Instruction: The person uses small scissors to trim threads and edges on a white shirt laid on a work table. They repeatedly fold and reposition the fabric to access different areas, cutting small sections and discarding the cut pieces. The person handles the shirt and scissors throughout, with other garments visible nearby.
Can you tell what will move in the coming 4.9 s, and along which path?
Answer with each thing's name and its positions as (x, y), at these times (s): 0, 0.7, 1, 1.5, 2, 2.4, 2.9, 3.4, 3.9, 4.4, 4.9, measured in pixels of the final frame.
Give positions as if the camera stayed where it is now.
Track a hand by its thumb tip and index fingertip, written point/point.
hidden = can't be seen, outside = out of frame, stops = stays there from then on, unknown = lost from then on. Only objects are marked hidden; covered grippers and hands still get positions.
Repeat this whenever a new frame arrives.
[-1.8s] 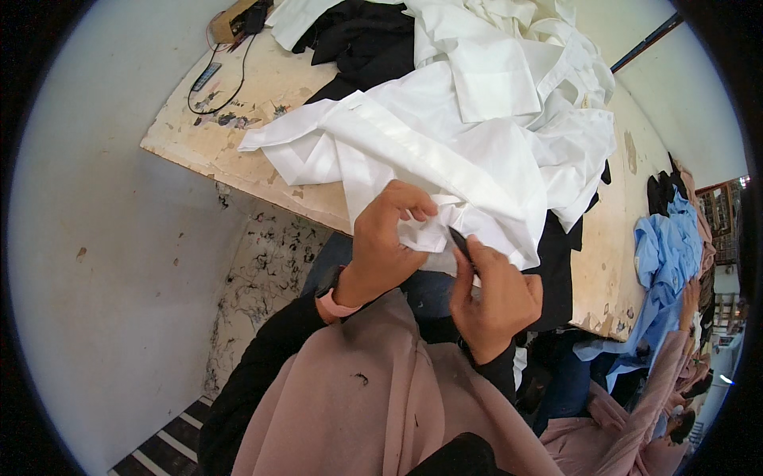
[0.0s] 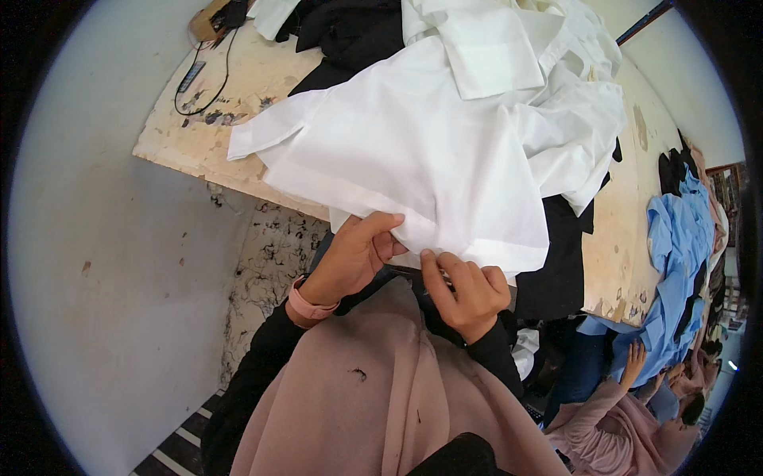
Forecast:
white collared shirt: (459, 137) (445, 120) (449, 119) (440, 140) (464, 153) (487, 113) (493, 119) (485, 109) (484, 107) (445, 174) (460, 150)
small black thread scissors: (447, 278) (458, 286) (441, 259) (535, 288) (557, 310) (630, 217) (590, 233) (590, 234) (588, 232) (556, 249) (514, 268)
left hand: (389, 208)/(411, 209) (250, 112)/(247, 100) (313, 141)/(309, 133) (254, 205)/(252, 195) (297, 179)/(295, 152) (275, 71)/(266, 52) (312, 95)/(313, 88) (254, 108)/(256, 104) (335, 127)/(324, 94) (199, 193)/(202, 188) (259, 201)/(249, 179)
right hand: (438, 266)/(429, 255) (451, 271)/(459, 245) (443, 259)/(444, 231) (503, 291)/(521, 275) (545, 306)/(553, 282) (625, 209)/(636, 206) (570, 218)/(595, 202) (574, 218)/(586, 207) (574, 220)/(582, 212) (571, 341)/(574, 325) (506, 281)/(507, 256)

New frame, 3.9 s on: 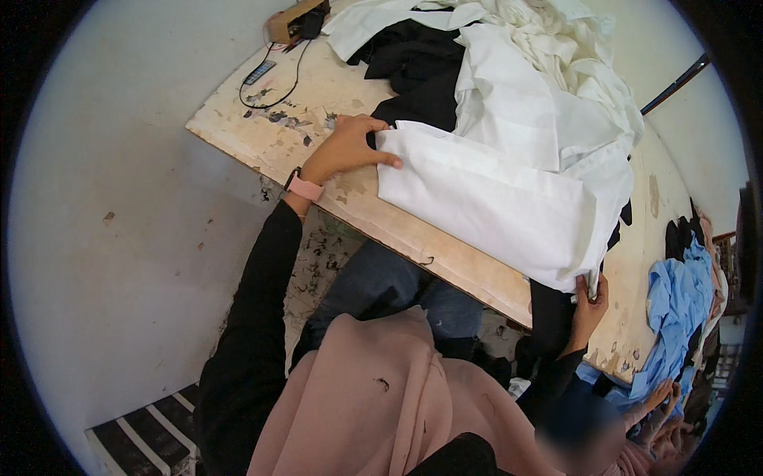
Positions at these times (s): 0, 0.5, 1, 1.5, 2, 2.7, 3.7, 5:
white collared shirt: (519, 167) (473, 221) (493, 201) (495, 203) (487, 201) (491, 208) (488, 200) (486, 204)
small black thread scissors: (593, 290) (562, 302) (522, 314) (460, 242) (501, 238) (461, 277) (491, 239) (497, 273)
left hand: (387, 159)/(382, 127) (246, 186)/(248, 183) (304, 209)/(297, 186) (394, 202)/(390, 204) (397, 196)/(397, 163) (400, 242)/(405, 194) (421, 236)/(421, 187) (468, 289)/(484, 235)
right hand: (581, 278)/(589, 272) (564, 390)/(568, 376) (513, 325)/(518, 302) (462, 247)/(464, 223) (485, 232)/(511, 212) (435, 280)/(434, 256) (464, 229)/(477, 218) (465, 269)/(474, 254)

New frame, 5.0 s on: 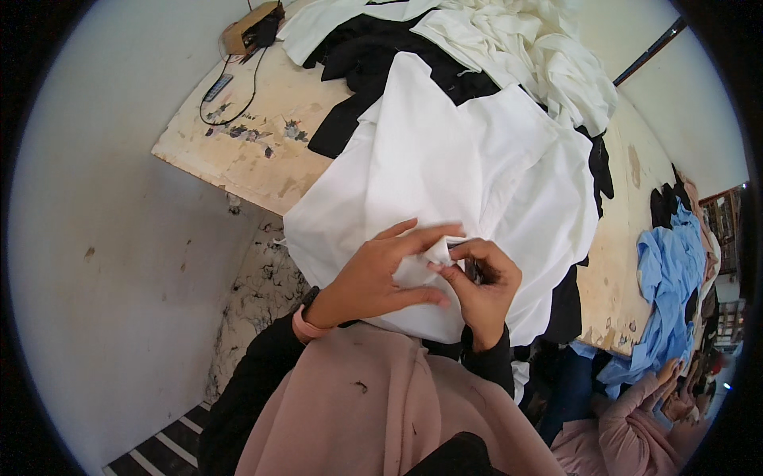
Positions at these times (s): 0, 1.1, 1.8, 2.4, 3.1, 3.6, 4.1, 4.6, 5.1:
white collared shirt: (453, 196) (467, 194) (464, 199) (465, 198) (467, 200) (466, 201) (467, 199) stops
small black thread scissors: (472, 267) (486, 260) (509, 277) (482, 264) (485, 267) (497, 311) (520, 245) (506, 269) (528, 286)
left hand: (443, 286)/(453, 229) (448, 236)/(428, 235) (434, 215)/(426, 171) (441, 219)/(432, 172) (435, 220)/(425, 168) (439, 210)/(428, 159) (440, 209)/(445, 177) (420, 198)/(427, 168) (450, 231)/(418, 169)
right hand: (439, 266)/(446, 249) (467, 254)/(479, 247) (478, 268)/(494, 257) (464, 266)/(480, 254) (464, 264)/(481, 252) (452, 309)/(477, 272) (499, 237)/(513, 230) (477, 259)/(490, 243) (494, 282)/(506, 271)

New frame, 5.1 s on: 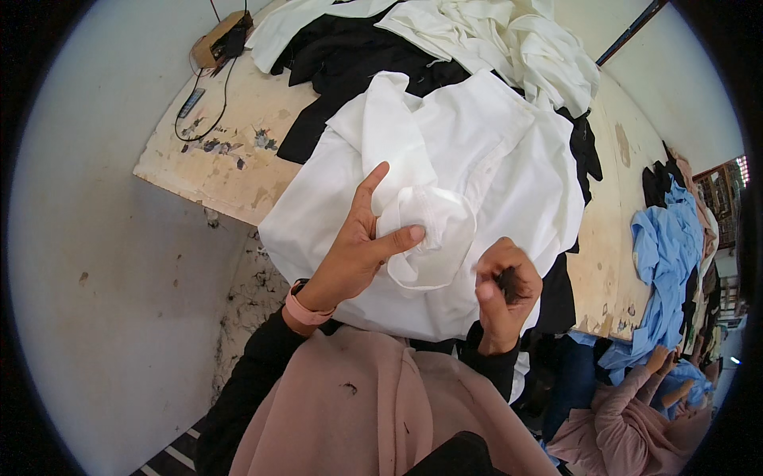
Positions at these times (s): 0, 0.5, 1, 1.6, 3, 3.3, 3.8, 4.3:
white collared shirt: (439, 190) (440, 191) (439, 192) (426, 198) (454, 209) (435, 204) (429, 200) (429, 200)
small black thread scissors: (505, 283) (471, 258) (474, 262) (564, 294) hidden (624, 188) (489, 237) (494, 236)
left hand: (420, 229)/(387, 167) (423, 232)/(383, 163) (417, 226)/(383, 163) (148, 166)/(170, 134) (282, 188)/(298, 149) (245, 164)/(267, 143) (304, 190)/(300, 188) (261, 148)/(260, 138)
right hand: (468, 280)/(480, 268) (455, 268)/(467, 246) (455, 261)/(467, 245) (547, 255)/(558, 253) (666, 222)/(671, 219) (606, 197)/(611, 173) (479, 244)/(471, 215) (480, 243)/(474, 216)

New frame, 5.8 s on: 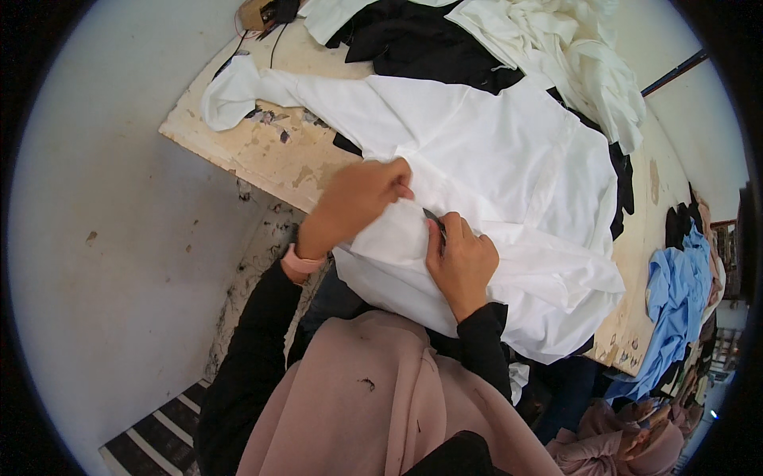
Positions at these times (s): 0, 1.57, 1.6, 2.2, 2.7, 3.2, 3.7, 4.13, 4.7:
white collared shirt: (483, 208) (473, 212) (473, 207) (469, 205) (466, 204) (469, 204) (472, 207) stops
small black thread scissors: (436, 224) (428, 220) (427, 216) (407, 195) (392, 187) (395, 189) (392, 189) (387, 189) (485, 198)
left hand: (395, 181)/(391, 177) (370, 185)/(362, 186) (370, 184)/(363, 185) (374, 185)/(366, 185) (374, 184)/(369, 182) (376, 184)/(371, 181) (375, 182)/(371, 179) (369, 179)/(364, 176) (434, 201)/(439, 168)
right hand: (433, 221)/(445, 229) (415, 216)/(427, 210) (414, 215)/(426, 207) (403, 202)/(416, 193) (396, 193)/(404, 189) (399, 196)/(408, 192) (393, 195)/(404, 189) (388, 194)/(398, 190) (483, 198)/(484, 193)

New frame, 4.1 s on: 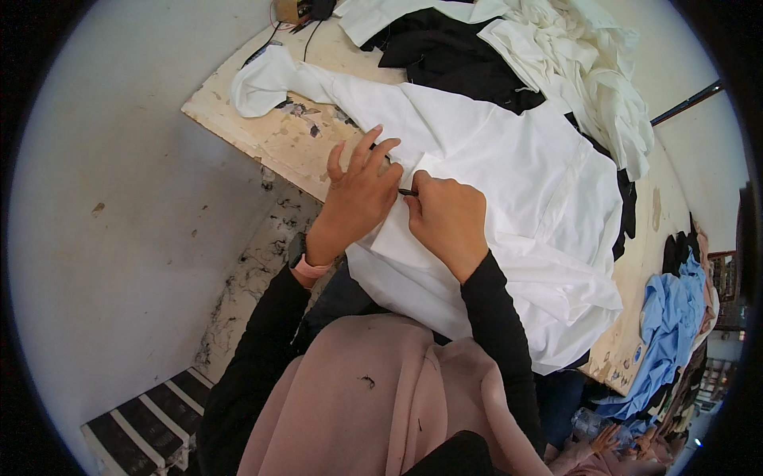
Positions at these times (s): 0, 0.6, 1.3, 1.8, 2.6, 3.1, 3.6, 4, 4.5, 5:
white collared shirt: (491, 220) (490, 220) (495, 225) (498, 226) (501, 224) (501, 224) (502, 221) (501, 221) (509, 222) (501, 222)
small black thread scissors: (410, 193) (501, 211) (495, 214) (501, 228) (517, 237) (526, 285) (516, 273) (514, 272) (488, 303) (508, 296)
left hand: (392, 182)/(389, 179) (453, 209)/(461, 179) (389, 144)/(396, 126) (429, 171)/(417, 156) (439, 208)/(450, 198) (454, 240)/(474, 225) (460, 254)/(479, 235) (459, 257)/(479, 237) (438, 248)/(486, 242) (473, 253)/(501, 247)
right hand: (411, 198)/(421, 195) (499, 211)/(500, 206) (487, 214)/(494, 209) (483, 219)/(491, 210) (504, 229)/(509, 214) (512, 262)/(527, 249) (504, 266)/(516, 261) (504, 265)/(515, 260) (457, 292)/(490, 274) (493, 277)/(497, 274)

